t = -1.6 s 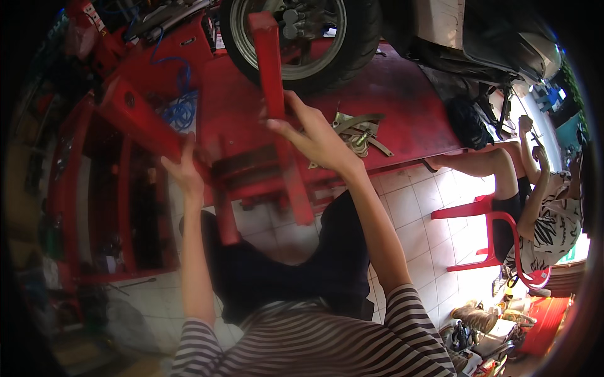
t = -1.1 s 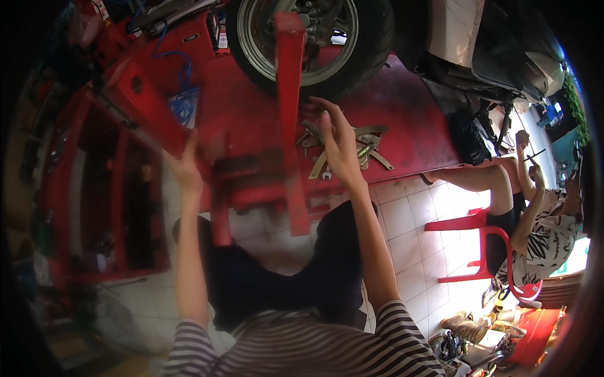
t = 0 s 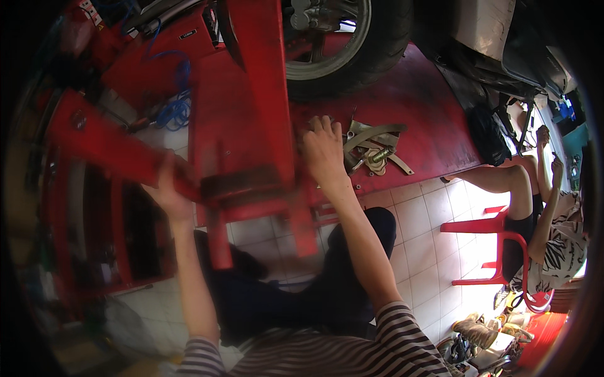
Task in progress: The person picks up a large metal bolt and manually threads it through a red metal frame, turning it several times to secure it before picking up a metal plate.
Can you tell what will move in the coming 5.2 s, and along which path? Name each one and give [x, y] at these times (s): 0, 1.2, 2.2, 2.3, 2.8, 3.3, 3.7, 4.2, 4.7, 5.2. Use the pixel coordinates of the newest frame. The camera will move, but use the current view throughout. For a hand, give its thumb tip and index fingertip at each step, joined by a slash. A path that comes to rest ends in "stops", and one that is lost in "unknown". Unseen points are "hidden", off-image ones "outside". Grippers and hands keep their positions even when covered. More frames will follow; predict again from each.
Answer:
large threaded bolt with knob head: hidden [339, 141] [337, 152] [338, 154] [341, 157] [347, 155] [345, 150] [348, 143] [358, 132] [353, 146]
right hand: [308, 146]/[307, 141] [327, 134]/[336, 114] [333, 179]/[329, 143] [333, 180]/[327, 147] [346, 166]/[334, 143] [353, 178]/[352, 144] [352, 171]/[358, 135] [355, 152]/[365, 120] [376, 134]/[376, 121] [354, 136]/[337, 132]

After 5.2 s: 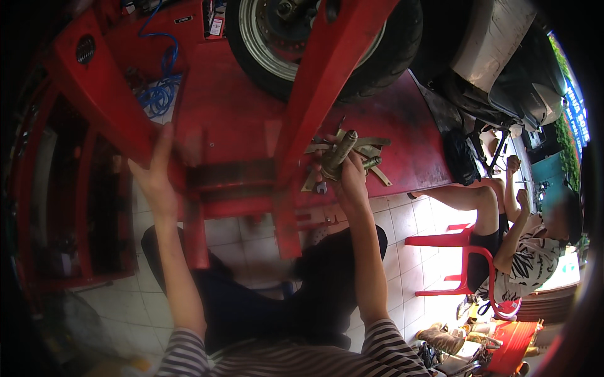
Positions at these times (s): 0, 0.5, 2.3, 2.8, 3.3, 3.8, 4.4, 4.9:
red U-shaped metal frame: [232, 175] [224, 173] [224, 173] [224, 173] [224, 173] [224, 173] [223, 172] [219, 182]
large threaded bolt with knob head: [341, 154] [333, 141] [247, 172] [244, 136] [301, 167] [419, 137] [429, 156] [449, 209]
left hand: [164, 129]/[166, 132] [145, 134]/[135, 134] [262, 211]/[201, 161] [242, 182]/[227, 132] [294, 222]/[258, 150] [345, 128]/[235, 26] [382, 94]/[346, 107] [355, 168]/[350, 141]
right hand: [344, 144]/[327, 138] [362, 133]/[324, 133] [334, 185]/[334, 165] [269, 195]/[263, 195] [246, 210]/[292, 183] [405, 210]/[437, 150] [469, 186]/[446, 150] [494, 228]/[469, 180]

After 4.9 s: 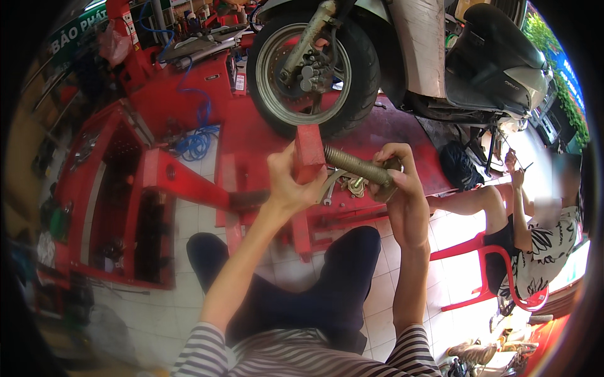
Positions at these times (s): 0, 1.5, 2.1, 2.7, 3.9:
red U-shaped metal frame: [253, 200] [255, 206] [254, 206] [270, 201] [268, 203]
large threaded bolt with knob head: [361, 169] [368, 170] [364, 144] [389, 144] [400, 148]
left hand: [321, 165]/[316, 151] [325, 176]/[316, 171] [323, 157]/[317, 148] [345, 157]/[341, 145] [353, 183]/[344, 148]
right hand: [396, 172]/[378, 153] [407, 148]/[382, 159] [394, 153]/[374, 132] [407, 167]/[407, 118] [429, 143]/[407, 123]

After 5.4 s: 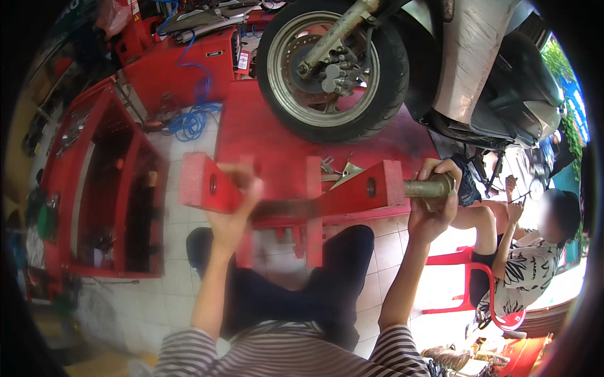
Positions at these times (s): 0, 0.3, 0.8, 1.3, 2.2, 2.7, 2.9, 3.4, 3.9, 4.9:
red U-shaped metal frame: [281, 208] [284, 211] [305, 213] [300, 208] [286, 208] [284, 208] [283, 210] [283, 214] stops
large threaded bolt with knob head: [425, 188] [425, 188] [413, 187] [416, 186] [415, 182] [416, 181] [419, 182] [421, 183] [421, 194] [411, 176]
left hand: [254, 184]/[231, 168] [244, 182]/[237, 182] [230, 177]/[228, 188] [232, 176]/[230, 187] [376, 192]/[363, 158] [374, 196]/[360, 148] [376, 197]/[364, 150] [380, 190]/[372, 153] [378, 204]/[371, 164] [374, 188]/[370, 153]
right hand: [457, 194]/[436, 163] [458, 192]/[437, 162] [452, 195]/[426, 158] [460, 193]/[426, 156] [443, 182]/[427, 155] [435, 193]/[425, 161] [454, 194]/[425, 159] [459, 196]/[442, 153] [454, 206]/[443, 157] [443, 191]/[453, 147]

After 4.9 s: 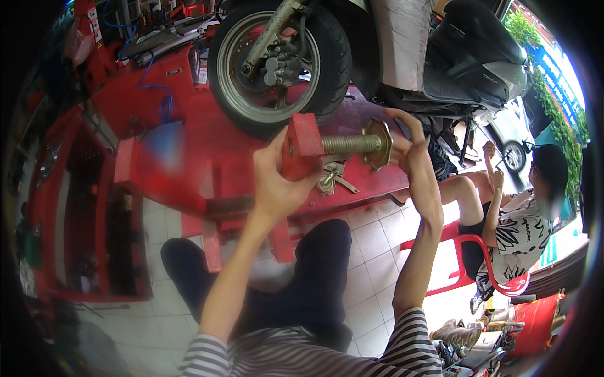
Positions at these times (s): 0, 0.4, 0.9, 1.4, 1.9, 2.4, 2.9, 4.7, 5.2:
red U-shaped metal frame: [236, 205] [233, 209] [231, 210] [232, 210] [234, 209] [233, 209] [227, 207] [227, 214] [230, 217]
large threaded bolt with knob head: [356, 144] [361, 147] [374, 148] [363, 147] [358, 142] [354, 142] [354, 137] [351, 141] [351, 141]
left hand: [320, 165]/[310, 131] [323, 167]/[313, 128] [329, 172]/[317, 129] [325, 170]/[311, 129] [322, 168]/[311, 123] [319, 169]/[309, 123] [321, 181]/[315, 159] [319, 173]/[309, 154] [321, 170]/[305, 160]
right hand: [392, 152]/[398, 108] [400, 143]/[403, 104] [406, 142]/[408, 107] [395, 143]/[387, 108] [376, 149]/[392, 102] [381, 140]/[383, 111] [372, 147]/[371, 120] [373, 133]/[365, 114] [386, 133]/[366, 113]

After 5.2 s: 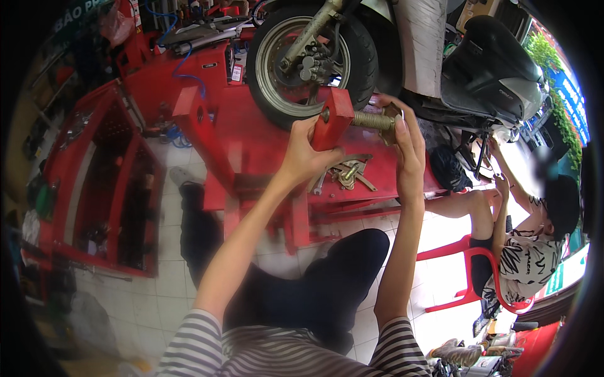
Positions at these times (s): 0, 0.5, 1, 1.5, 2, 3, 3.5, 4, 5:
red U-shaped metal frame: [257, 184] [255, 185] [257, 179] [258, 174] [259, 170] [260, 167] [266, 162] [271, 162] [271, 174]
large threaded bolt with knob head: [373, 122] [374, 122] [378, 125] [381, 142] [379, 147] [374, 135] [378, 133] [382, 135] [380, 144]
left hand: [345, 151]/[332, 139] [345, 152]/[332, 140] [348, 154]/[338, 139] [348, 167]/[344, 151] [344, 170]/[339, 150] [340, 165]/[337, 131] [343, 151]/[339, 145] [350, 156]/[349, 145] [342, 183]/[341, 138]
right hand: [402, 114]/[386, 100] [396, 127]/[390, 100] [378, 138]/[387, 96] [380, 156]/[408, 108] [390, 162]/[418, 115] [391, 164]/[410, 116] [392, 160]/[401, 110] [399, 141]/[417, 99] [422, 132]/[421, 110]

